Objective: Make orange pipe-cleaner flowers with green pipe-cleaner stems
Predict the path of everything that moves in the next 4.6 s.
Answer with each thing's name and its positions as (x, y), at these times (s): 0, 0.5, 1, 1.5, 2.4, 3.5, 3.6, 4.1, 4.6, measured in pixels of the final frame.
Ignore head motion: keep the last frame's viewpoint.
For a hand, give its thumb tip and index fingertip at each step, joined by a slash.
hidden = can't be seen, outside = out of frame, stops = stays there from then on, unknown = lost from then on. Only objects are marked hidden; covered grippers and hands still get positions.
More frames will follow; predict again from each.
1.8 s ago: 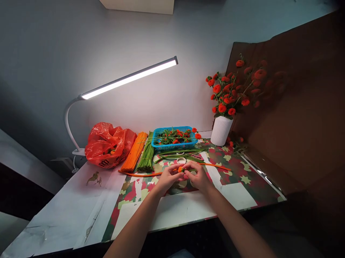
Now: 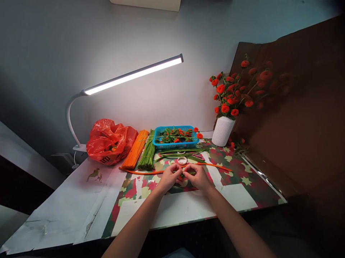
left hand: (185, 169)/(182, 172) (186, 169)/(183, 170) (189, 175)/(187, 169) (187, 171)/(186, 167) (185, 173)/(184, 174) (182, 173)/(185, 171) (183, 173)/(185, 171) (185, 175)/(186, 164) (182, 172)/(186, 172)

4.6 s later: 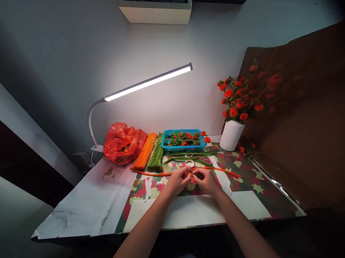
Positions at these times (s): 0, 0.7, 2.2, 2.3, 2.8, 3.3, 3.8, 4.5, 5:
left hand: (190, 175)/(193, 175) (188, 170)/(187, 178) (191, 173)/(191, 170) (190, 171)/(190, 175) (191, 172)/(191, 168) (191, 170)/(190, 177) (192, 172)/(191, 174) (192, 173)/(192, 167) (187, 166)/(188, 165)

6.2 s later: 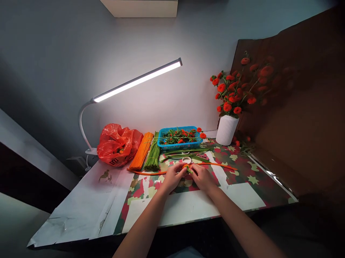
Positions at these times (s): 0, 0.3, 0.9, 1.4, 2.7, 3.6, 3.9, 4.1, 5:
orange pipe-cleaner flower with green stem: (188, 168) (189, 169) (188, 169) (187, 171) (187, 167) (187, 169) (187, 170) (188, 171) (197, 163)
left hand: (188, 168)/(189, 165) (188, 169)/(189, 165) (188, 168)/(188, 166) (187, 168)/(187, 169) (187, 167)/(185, 167) (186, 169)/(186, 171) (186, 171)/(185, 174) (186, 172)/(186, 175) (179, 172)/(180, 171)
right hand: (190, 169)/(191, 174) (190, 168)/(194, 175) (189, 169)/(188, 171) (189, 172)/(188, 176) (190, 169)/(192, 177) (189, 170)/(191, 172) (190, 171)/(190, 175) (190, 172)/(191, 176) (200, 164)/(202, 167)

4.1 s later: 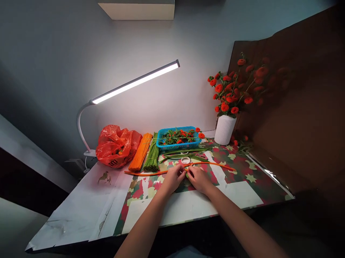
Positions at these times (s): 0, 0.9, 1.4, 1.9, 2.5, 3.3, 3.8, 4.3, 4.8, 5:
orange pipe-cleaner flower with green stem: (187, 171) (196, 163) (189, 174) (189, 175) stops
white tape roll: (185, 160) (185, 160) (186, 159) (186, 151) (184, 151) (184, 149) (216, 145) (215, 158) (218, 152) (219, 153)
white tape roll: (184, 152) (184, 152) hidden hidden (182, 150) (184, 154) (217, 149) (220, 157) stops
left hand: (185, 172)/(185, 175) (178, 172)/(179, 171) (183, 162)/(186, 160) (185, 153)/(184, 155) (182, 155)/(184, 155) (185, 150)/(184, 150) (215, 151)/(219, 149) (213, 160)/(217, 156) (217, 158)/(218, 154) (215, 153)/(218, 148)
right hand: (189, 172)/(190, 176) (199, 163)/(201, 167) (192, 175)/(194, 178) (192, 175)/(193, 178) (192, 174)/(193, 178) (191, 174)/(191, 178) stops

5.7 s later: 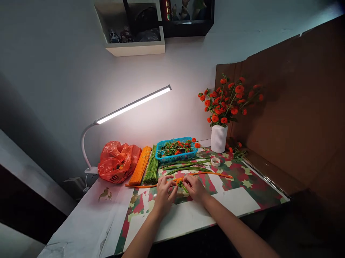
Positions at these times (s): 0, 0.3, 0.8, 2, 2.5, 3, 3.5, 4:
orange pipe-cleaner flower with green stem: (181, 183) (180, 186) (180, 190) (180, 192) stops
left hand: (176, 186)/(177, 187) (177, 189)/(176, 189) (179, 191)/(179, 196) stops
right hand: (184, 182)/(184, 186) (184, 185)/(184, 189) (183, 189)/(186, 195) (181, 190)/(183, 195) (182, 190)/(185, 195) (181, 190)/(185, 196) (182, 192)/(184, 195) (184, 193)/(186, 197)

